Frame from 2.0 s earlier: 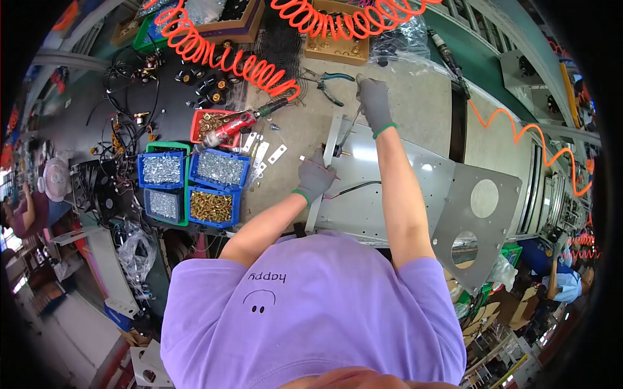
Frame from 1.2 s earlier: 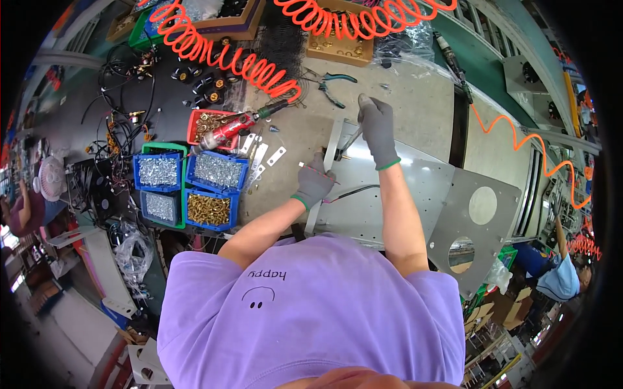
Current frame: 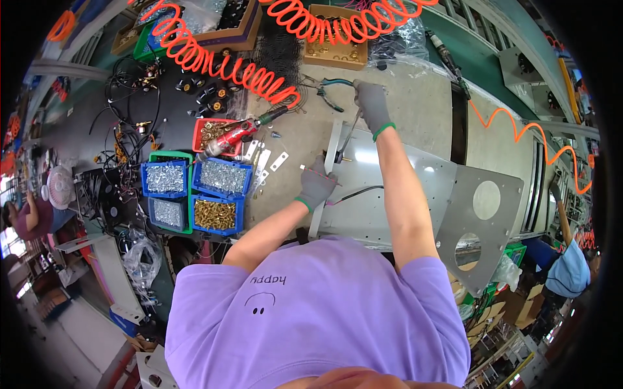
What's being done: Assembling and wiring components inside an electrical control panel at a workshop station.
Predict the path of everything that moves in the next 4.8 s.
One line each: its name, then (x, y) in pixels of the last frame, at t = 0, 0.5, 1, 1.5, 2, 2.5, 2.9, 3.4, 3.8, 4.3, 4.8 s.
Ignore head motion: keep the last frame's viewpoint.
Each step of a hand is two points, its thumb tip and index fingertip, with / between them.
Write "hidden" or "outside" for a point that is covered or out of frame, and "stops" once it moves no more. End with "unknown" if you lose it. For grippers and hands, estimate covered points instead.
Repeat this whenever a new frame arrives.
silver socket wrench: (352, 127) (350, 123) (386, 120) (395, 109) stops
black and brass terminal connector: hidden hidden hidden hidden hidden hidden hidden hidden hidden (351, 173) (364, 183)
left hand: (332, 175)/(321, 154) (331, 175)/(321, 157) (324, 169)/(314, 165) (251, 194)/(250, 184) (200, 130)/(196, 117) (233, 99)/(220, 86) (232, 100)/(223, 78) (223, 101)/(223, 80) (220, 90)/(212, 75) (343, 188)/(357, 172) (360, 193)/(368, 176)
right hand: (353, 79)/(354, 91) (353, 80)/(350, 91) (372, 115)/(377, 113) (351, 122)/(341, 91) (411, 381)/(405, 346) (407, 207)/(392, 110) (332, 174)/(329, 154) (344, 177)/(340, 166) (355, 185)/(349, 176) (382, 111)/(382, 107) (345, 52)/(348, 44)

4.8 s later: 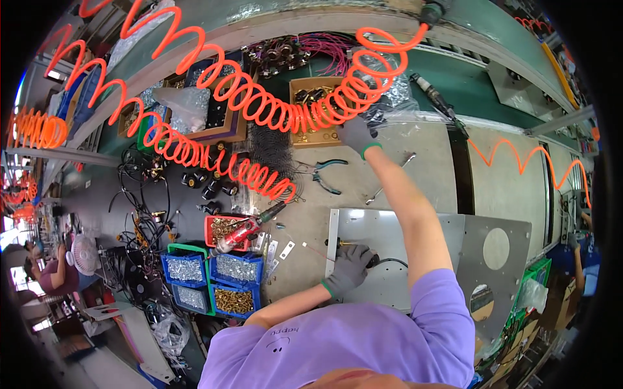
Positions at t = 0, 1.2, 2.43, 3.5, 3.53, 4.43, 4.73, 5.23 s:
black and brass terminal connector: (371, 258) (365, 255) (367, 257) (366, 239) (366, 239) (395, 266) (425, 273) (423, 284)
black and brass terminal connector: hidden hidden hidden (356, 257) (355, 256) (412, 281) (412, 281) hidden
left hand: (368, 267)/(374, 251) (374, 259)/(369, 252) (376, 261)/(372, 254) (364, 237)/(368, 231) (364, 236)/(367, 229) (403, 271)/(388, 250) (428, 281)/(422, 263) (427, 291)/(419, 270)
right hand: (334, 125)/(336, 114) (339, 103)/(333, 89) (328, 116)/(324, 107) (519, 158)/(519, 153) (535, 174)/(535, 168) (520, 232)/(521, 232) (522, 229)/(524, 230) (554, 294)/(559, 275)

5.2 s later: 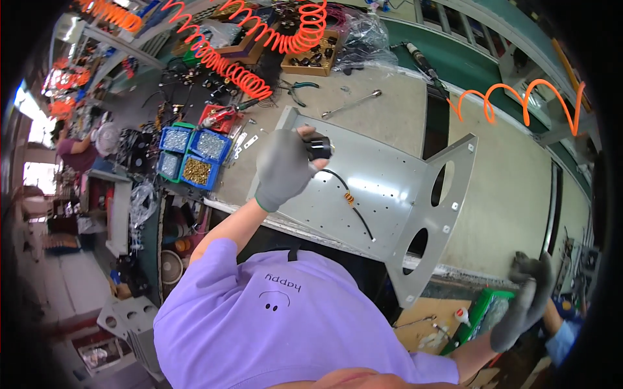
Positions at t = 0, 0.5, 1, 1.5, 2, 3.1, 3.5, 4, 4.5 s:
black and brass terminal connector: (318, 148) (217, 152) (221, 138) (240, 143) (238, 136) (259, 121) (269, 121) (292, 132) (293, 127)
left hand: (323, 161)/(315, 130) (248, 171)/(241, 148) (249, 148)/(256, 143) (262, 154)/(265, 153) (258, 143)/(258, 148) (268, 132)/(268, 138) (271, 134)/(271, 139) (283, 126)/(288, 131) (286, 127)/(287, 133)
right hand: (528, 276)/(539, 250) (271, 150)/(257, 153) (258, 152)/(262, 137) (265, 151)/(272, 148) (271, 150)/(276, 136) (279, 137)/(284, 129) (277, 139)/(288, 128) (302, 137)/(313, 132) (298, 138)/(307, 130)

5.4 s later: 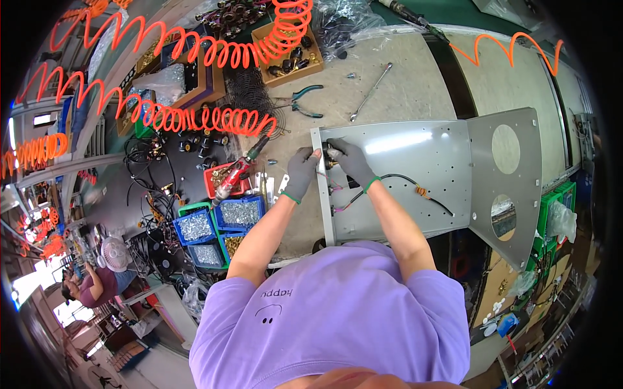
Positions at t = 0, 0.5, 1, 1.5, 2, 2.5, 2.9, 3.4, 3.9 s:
black and brass terminal connector: (352, 182) (352, 182) (352, 182) (352, 182) (352, 182) (353, 179) (348, 186) (340, 205) (328, 210)
left hand: (318, 152)/(316, 152) (318, 152)/(315, 152) (318, 152)/(316, 152) (319, 151)/(316, 150) (319, 150)/(317, 151) (317, 148)/(308, 146) (342, 194)/(343, 182) (341, 202)/(332, 191) (328, 201)/(325, 197)
right hand: (331, 152)/(330, 141) (333, 152)/(331, 142) (330, 146)/(331, 140) (333, 138)/(335, 142) (341, 138)/(341, 133) (359, 186)/(353, 167) (353, 193)/(352, 163) (358, 189)/(353, 186) (343, 207)/(344, 194)

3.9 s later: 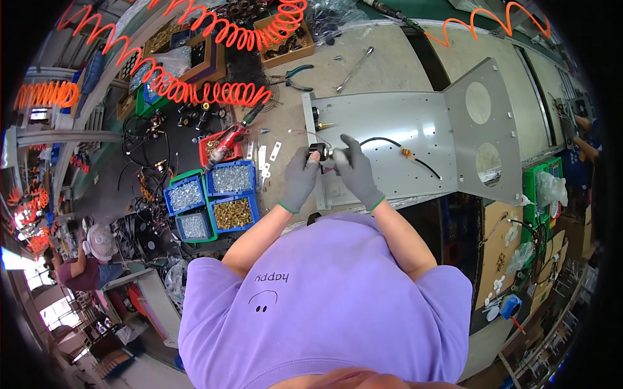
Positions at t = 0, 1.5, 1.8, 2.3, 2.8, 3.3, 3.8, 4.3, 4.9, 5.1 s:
black and brass terminal connector: (318, 153) (316, 168) (313, 171) (309, 182) (329, 189) stops
left hand: (317, 154)/(314, 155) (313, 168)/(312, 173) (310, 173)/(311, 177) (305, 184)/(310, 185) (312, 188)/(319, 191) (312, 187)/(318, 191) (320, 192)/(317, 196) stops
right hand: (333, 157)/(332, 147) (325, 172)/(325, 158) (321, 179)/(321, 162) (328, 187)/(331, 170) (332, 195)/(335, 183) (328, 194)/(330, 179) (326, 190)/(325, 184) (331, 189)/(330, 178) (329, 187)/(330, 185) (327, 180)/(331, 181)

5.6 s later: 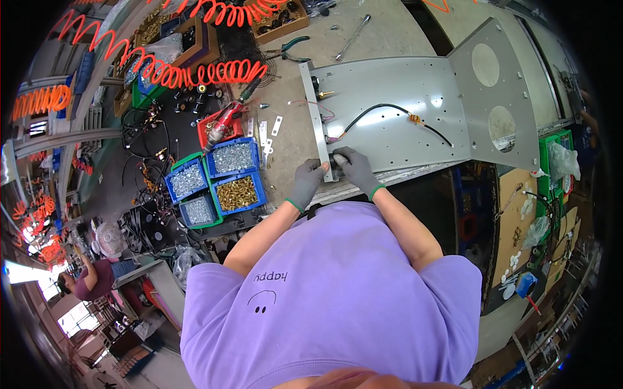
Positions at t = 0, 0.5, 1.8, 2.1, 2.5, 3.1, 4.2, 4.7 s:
black pneumatic ratchet wrench: hidden hidden hidden hidden outside (371, 116) (354, 113) (371, 122)
orange coiled air hose: (237, 15) (237, 15) (237, 15) (226, 9) outside (263, 129) (269, 81) (266, 90)
left hand: (327, 164)/(324, 169) (327, 164)/(325, 166) (311, 133)/(304, 132) outside outside (290, 146)/(289, 139) (320, 104)/(317, 109) (319, 112)/(315, 116)
right hand: (338, 156)/(337, 151) (339, 160)/(338, 155) (355, 129)/(348, 130) (350, 4)/(342, 8) outside (366, 118)/(361, 122) (345, 127)/(346, 128) (364, 128)/(359, 131)

